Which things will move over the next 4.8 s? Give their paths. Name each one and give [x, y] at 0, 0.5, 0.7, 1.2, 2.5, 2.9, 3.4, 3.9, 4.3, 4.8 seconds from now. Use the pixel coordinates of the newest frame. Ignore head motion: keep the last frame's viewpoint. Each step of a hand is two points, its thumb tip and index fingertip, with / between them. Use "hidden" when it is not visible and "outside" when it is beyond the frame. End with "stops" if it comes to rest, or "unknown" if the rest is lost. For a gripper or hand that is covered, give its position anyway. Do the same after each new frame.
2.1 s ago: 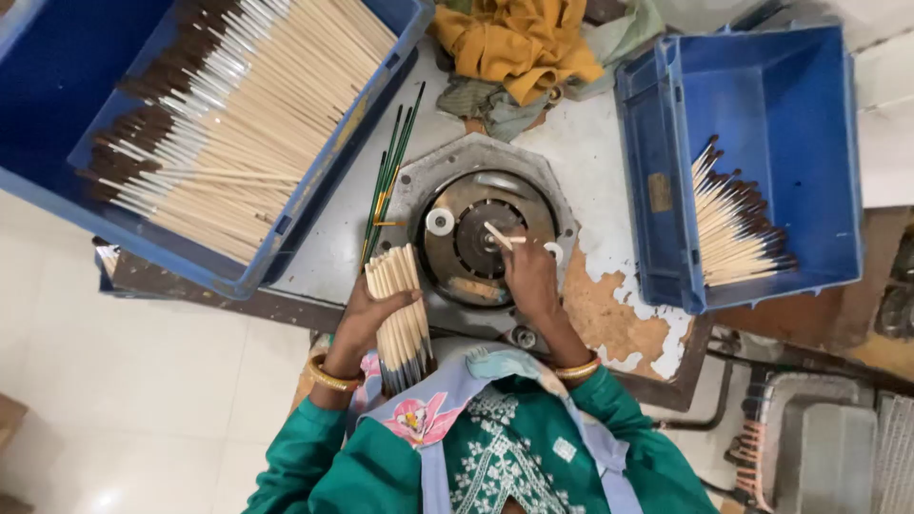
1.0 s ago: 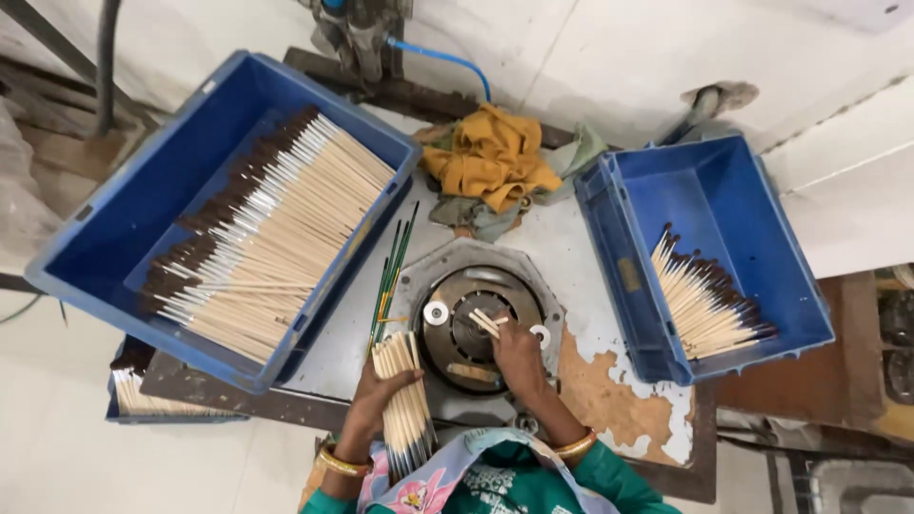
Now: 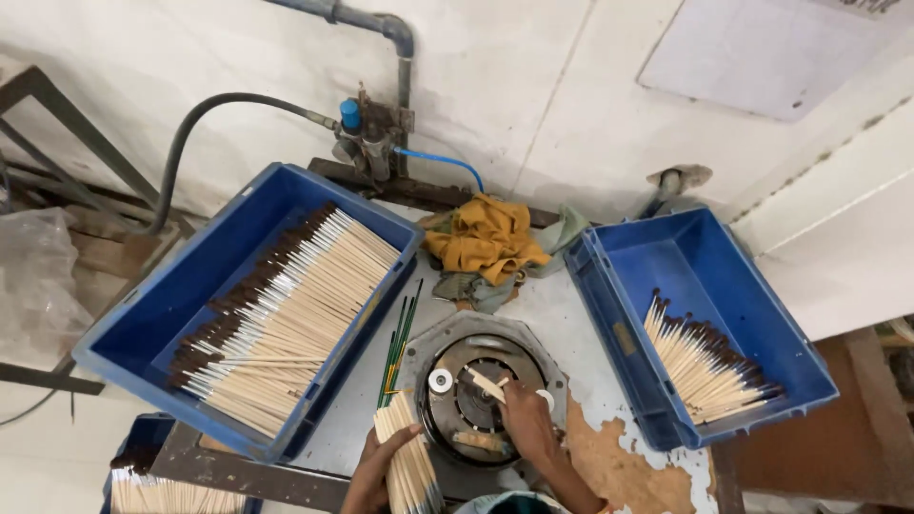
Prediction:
large bundle of wooden paintbrushes: [408, 457] [423, 443] [423, 444] [407, 454] [413, 453] [429, 449] [415, 456] [414, 446] [415, 442] [414, 451]
small bunch of wooden paintbrushes: [504, 397] [482, 410] [515, 396] [497, 398] [499, 399] [480, 428] [505, 398] [507, 390] [518, 390] [499, 398]
left hand: [414, 426]/[403, 414] [444, 434]/[421, 402] [451, 436]/[442, 400] [416, 428]/[402, 411] [421, 429]/[397, 422] [454, 447]/[445, 404] [426, 428]/[415, 418] [431, 432]/[413, 412] [436, 421]/[424, 410] [431, 439]/[411, 420]
right hand: [499, 402]/[501, 378] [477, 414]/[474, 390] [500, 404]/[496, 385] [493, 400]/[498, 386] [492, 400]/[496, 378] [464, 436]/[463, 422] [501, 400]/[500, 380] [504, 390]/[509, 363] [510, 395]/[508, 379] [492, 396]/[494, 373]

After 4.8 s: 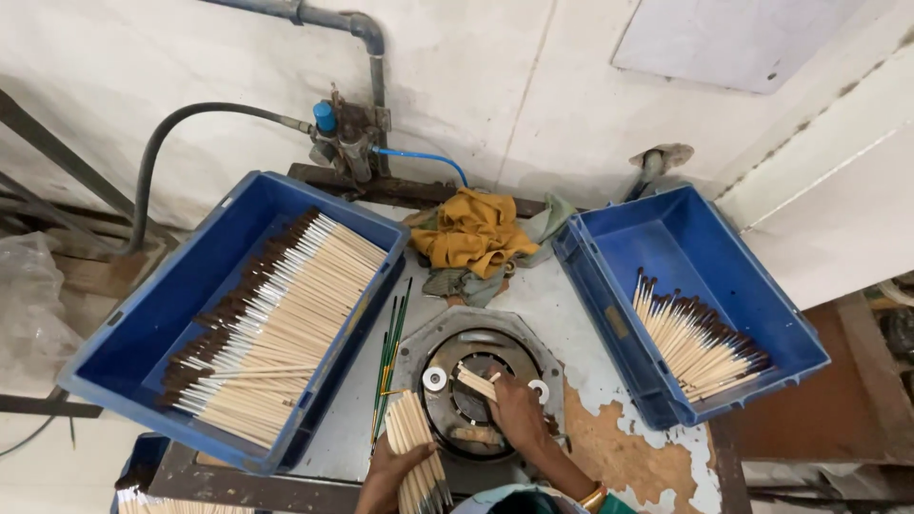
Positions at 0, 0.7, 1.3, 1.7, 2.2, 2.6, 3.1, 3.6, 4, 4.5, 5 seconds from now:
small bunch of wooden paintbrushes: [498, 395] [512, 391] [503, 388] [516, 396] [508, 391] [502, 392] [510, 395] [507, 395] [496, 421] [507, 394] [487, 412]
left hand: [431, 441]/[412, 424] [432, 419]/[422, 412] [425, 433]/[406, 423] [449, 441]/[439, 410] [413, 427]/[417, 423] [430, 438]/[416, 417] [415, 413]/[424, 414] [425, 438]/[404, 429] [456, 450]/[446, 413] [422, 430]/[408, 422] [441, 446]/[423, 416]
right hand: [491, 394]/[492, 370] [504, 393]/[501, 375] [494, 390]/[497, 377] [495, 401]/[490, 396] [498, 389]/[498, 374] [489, 390]/[491, 367] [500, 395]/[497, 373] [493, 395]/[493, 376] [483, 431]/[473, 412] [495, 396]/[499, 379] [471, 417]/[471, 385]

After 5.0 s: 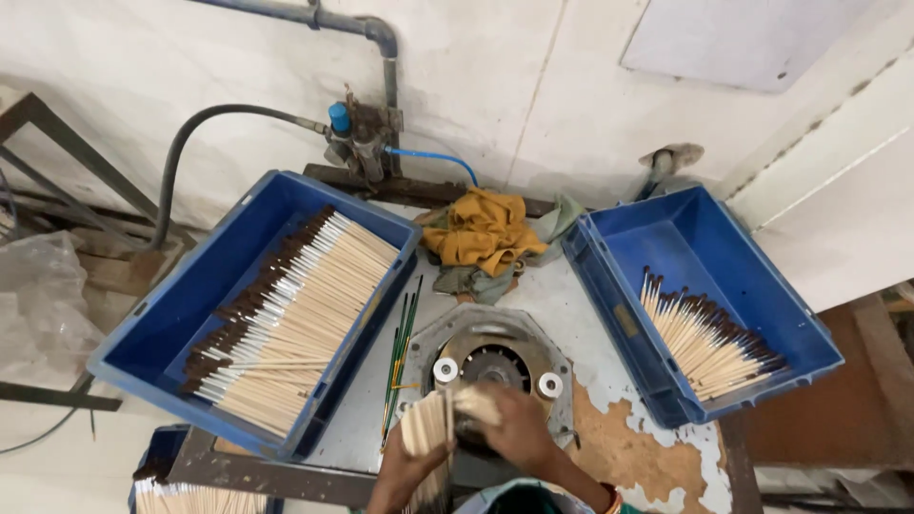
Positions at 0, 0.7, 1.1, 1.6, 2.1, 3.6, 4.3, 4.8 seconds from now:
large bundle of wooden paintbrushes: [427, 450] [423, 457] [427, 453] [428, 454] [422, 458] [389, 458] [423, 471] [413, 492]
small bunch of wooden paintbrushes: [493, 413] [511, 398] [512, 397] [519, 398] [512, 397] [535, 403] hidden hidden
left hand: [447, 445]/[430, 416] [428, 433]/[422, 427] [442, 442]/[425, 425] [442, 429]/[435, 423] [435, 446]/[419, 432] [376, 468]/[387, 464] [444, 467]/[430, 446] [408, 457]/[417, 454]
right hand: [477, 417]/[477, 385] [501, 398]/[507, 371] [505, 397]/[505, 376] [512, 402]/[505, 375] [496, 395]/[501, 376] [529, 403]/[532, 367] [598, 360]/[602, 342] [575, 382]/[578, 383]

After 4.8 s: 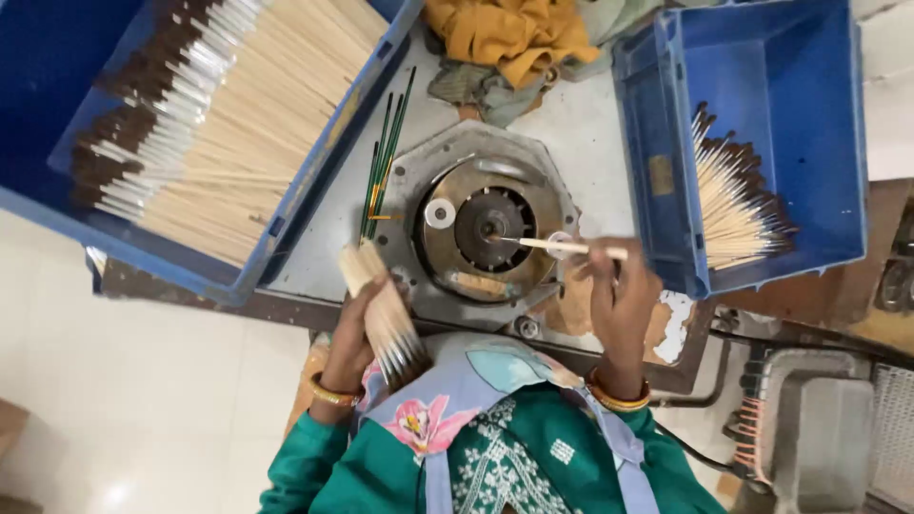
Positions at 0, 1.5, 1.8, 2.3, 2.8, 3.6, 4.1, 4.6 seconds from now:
large bundle of wooden paintbrushes: [383, 311] [399, 303] [395, 301] [415, 312] [391, 301] [401, 297] [389, 302] [409, 313]
small bunch of wooden paintbrushes: [567, 247] [524, 242] [515, 243] [494, 286] [511, 237] [568, 257] [501, 244] [478, 293]
left hand: [379, 279]/[390, 273] [401, 284]/[404, 269] [404, 285]/[407, 273] [444, 319]/[440, 283] [404, 284]/[401, 269] [424, 287]/[420, 276] [395, 276]/[393, 268] [432, 319]/[429, 287]
right hand: [593, 234]/[594, 233] [519, 244]/[523, 220] [508, 241]/[518, 220] [481, 292]/[477, 268] [509, 240]/[514, 216] [530, 262]/[512, 237] [498, 248]/[506, 235] [467, 291]/[467, 270]

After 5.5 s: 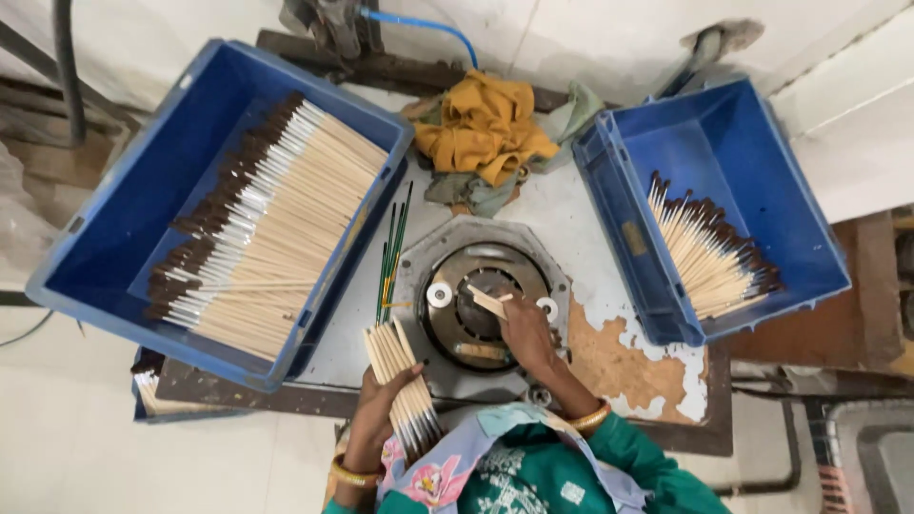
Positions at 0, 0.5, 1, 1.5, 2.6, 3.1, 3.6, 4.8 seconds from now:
small bunch of wooden paintbrushes: [506, 313] [542, 312] [500, 316] [480, 362] [502, 327] [517, 315] stops
left hand: [417, 370]/[411, 358] [432, 358]/[424, 348] [419, 364]/[413, 358] [446, 383]/[438, 360] [437, 377]/[422, 354] [422, 356]/[421, 349] [420, 363]/[417, 357] [426, 365]/[419, 353]
right hand: [502, 313]/[504, 295] [516, 326]/[504, 304] [497, 319]/[501, 296] [477, 359]/[470, 336] [491, 326]/[490, 298] [511, 315]/[506, 286] [497, 312]/[498, 291] [501, 309]/[505, 295]

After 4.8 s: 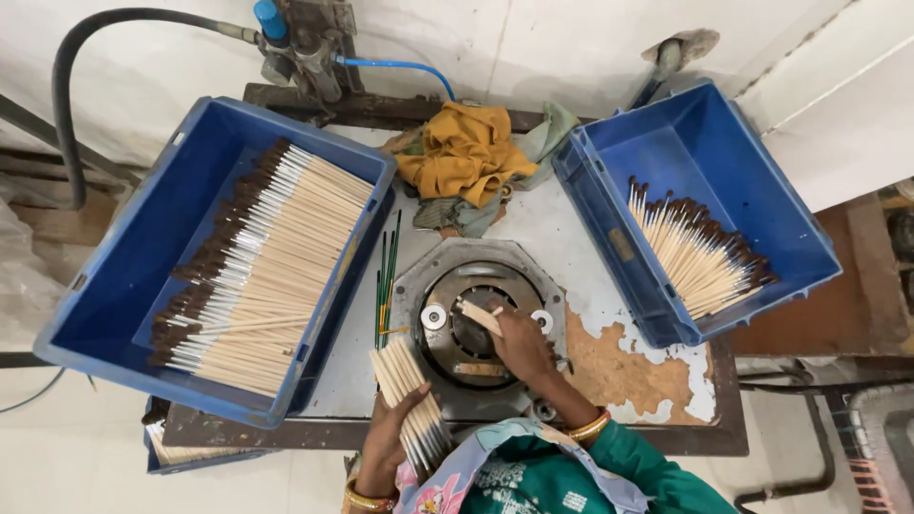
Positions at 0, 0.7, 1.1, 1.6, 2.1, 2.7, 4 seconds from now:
large bundle of wooden paintbrushes: [411, 404] [416, 401] [418, 398] [425, 397] [414, 403] [434, 407] [419, 389]
small bunch of wooden paintbrushes: [504, 328] [512, 334] [504, 329] [523, 345] [506, 335] [500, 383] [602, 304]
left hand: [424, 390]/[417, 378] [425, 388]/[423, 379] [423, 388]/[423, 379] [442, 391]/[429, 368] [420, 382]/[424, 378] [453, 403]/[439, 379] [435, 379]/[426, 358]
right hand: [494, 328]/[497, 313] [502, 336]/[495, 310] [494, 334]/[493, 313] [490, 350]/[498, 334] [493, 333]/[495, 313] [483, 389]/[471, 371] [591, 307]/[605, 297]

